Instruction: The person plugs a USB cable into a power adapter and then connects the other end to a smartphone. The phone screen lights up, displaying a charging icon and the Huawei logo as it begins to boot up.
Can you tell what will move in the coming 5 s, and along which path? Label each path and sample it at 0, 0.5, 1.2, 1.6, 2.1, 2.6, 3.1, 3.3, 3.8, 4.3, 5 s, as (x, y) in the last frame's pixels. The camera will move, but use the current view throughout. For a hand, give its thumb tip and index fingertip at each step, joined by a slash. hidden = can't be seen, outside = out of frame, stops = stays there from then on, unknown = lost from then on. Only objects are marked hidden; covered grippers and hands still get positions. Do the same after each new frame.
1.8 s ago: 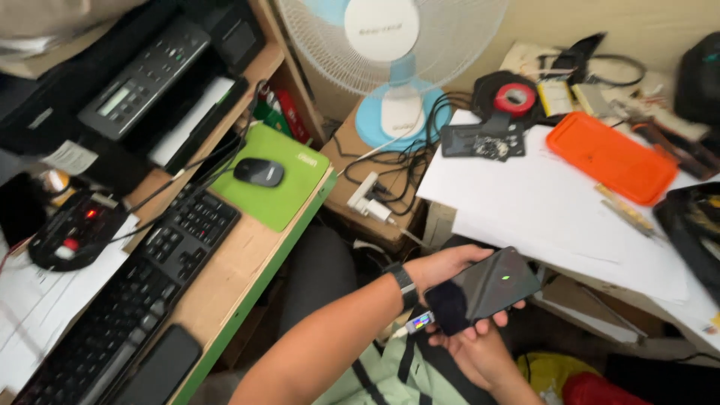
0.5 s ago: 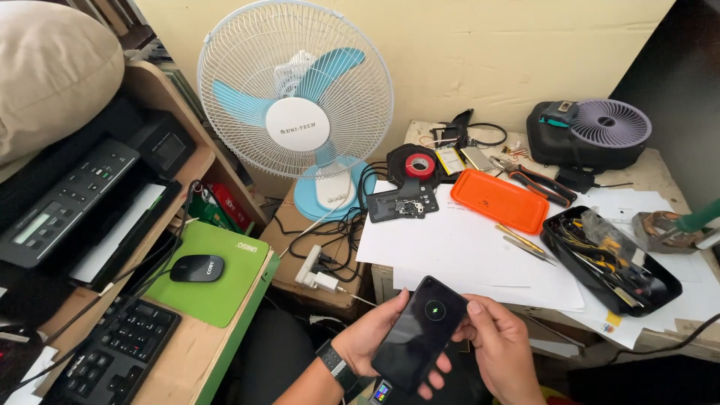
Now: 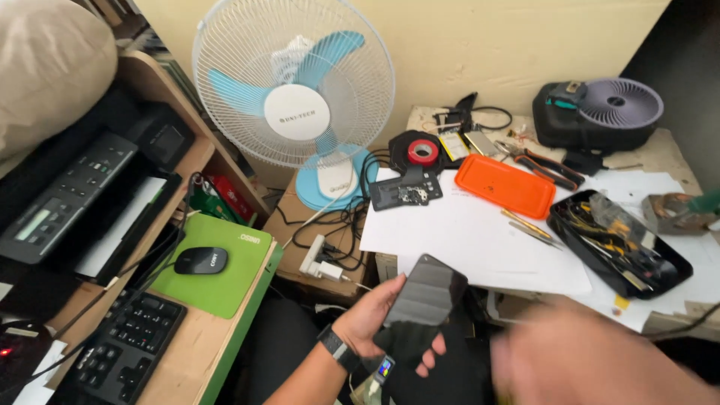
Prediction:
black Huawei smartphone: (421, 307) (410, 253) (438, 213) stops
white USB cable with inline meter: (377, 382) (382, 328) (415, 285) (424, 284) stops
left hand: (404, 275)/(448, 322) (391, 225)/(433, 259) (420, 186)/(463, 217) stops
right hand: (523, 389)/(543, 390) outside (421, 370)/(425, 376) (424, 368)/(428, 377) stops

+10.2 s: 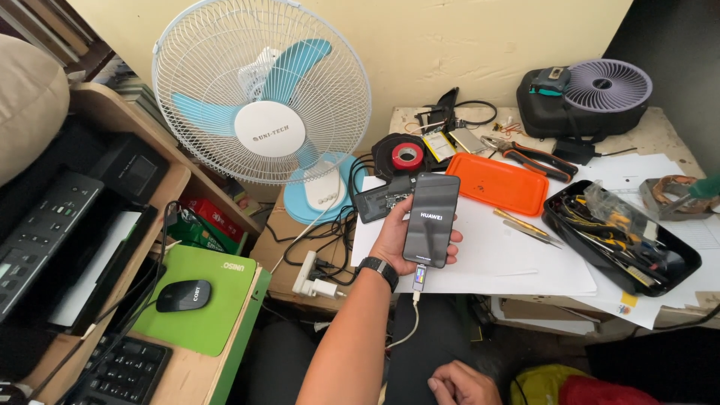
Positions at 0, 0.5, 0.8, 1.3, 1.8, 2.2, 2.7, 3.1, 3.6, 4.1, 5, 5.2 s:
right hand: (434, 377)/(436, 387) (434, 378)/(436, 388) (433, 378)/(435, 388) (434, 377)/(436, 387) (432, 377)/(435, 388) (431, 376)/(436, 389) (432, 377)/(437, 388) (432, 378)/(436, 387) (428, 375)/(436, 388) (430, 376)/(436, 387) (430, 373)/(435, 387) (432, 355)/(433, 360)

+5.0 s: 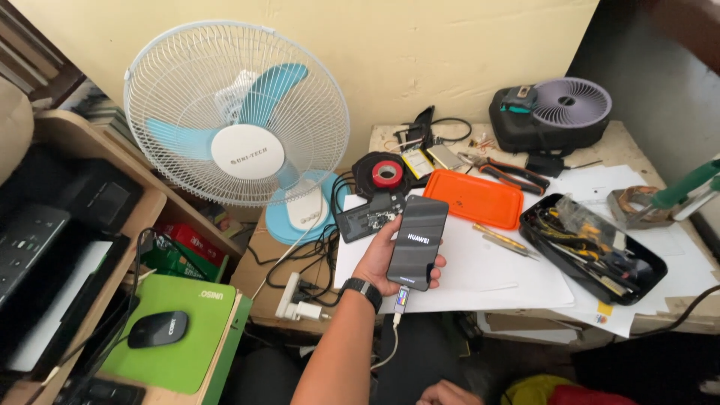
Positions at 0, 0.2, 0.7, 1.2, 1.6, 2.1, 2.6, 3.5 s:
right hand: (418, 395)/outside (419, 376)/(420, 381) (455, 267)/(450, 268) (455, 252)/(452, 256) (451, 255)/(445, 256) stops

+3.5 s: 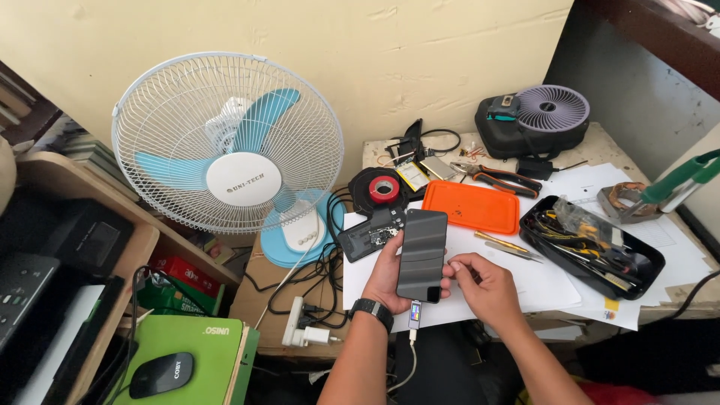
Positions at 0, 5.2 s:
right hand: (458, 264)/(449, 268) (543, 209)/(539, 216)

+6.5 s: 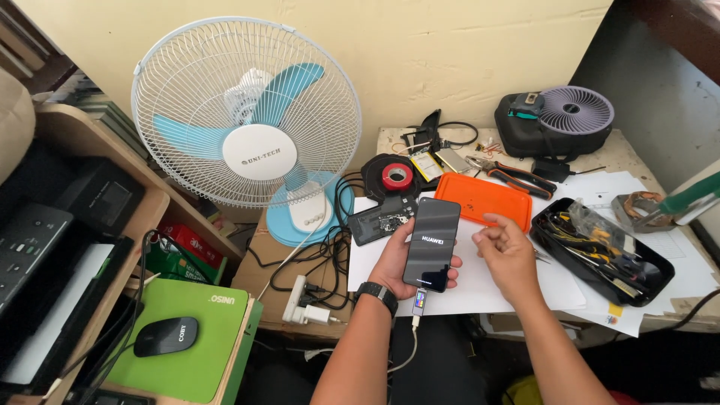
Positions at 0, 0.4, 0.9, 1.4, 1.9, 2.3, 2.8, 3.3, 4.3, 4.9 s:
right hand: (478, 237)/(483, 218) (478, 238)/(475, 222) (477, 245)/(477, 223) (472, 242)/(471, 232) (471, 245)/(474, 221) (470, 245)/(471, 227) (471, 242)/(469, 234) stops

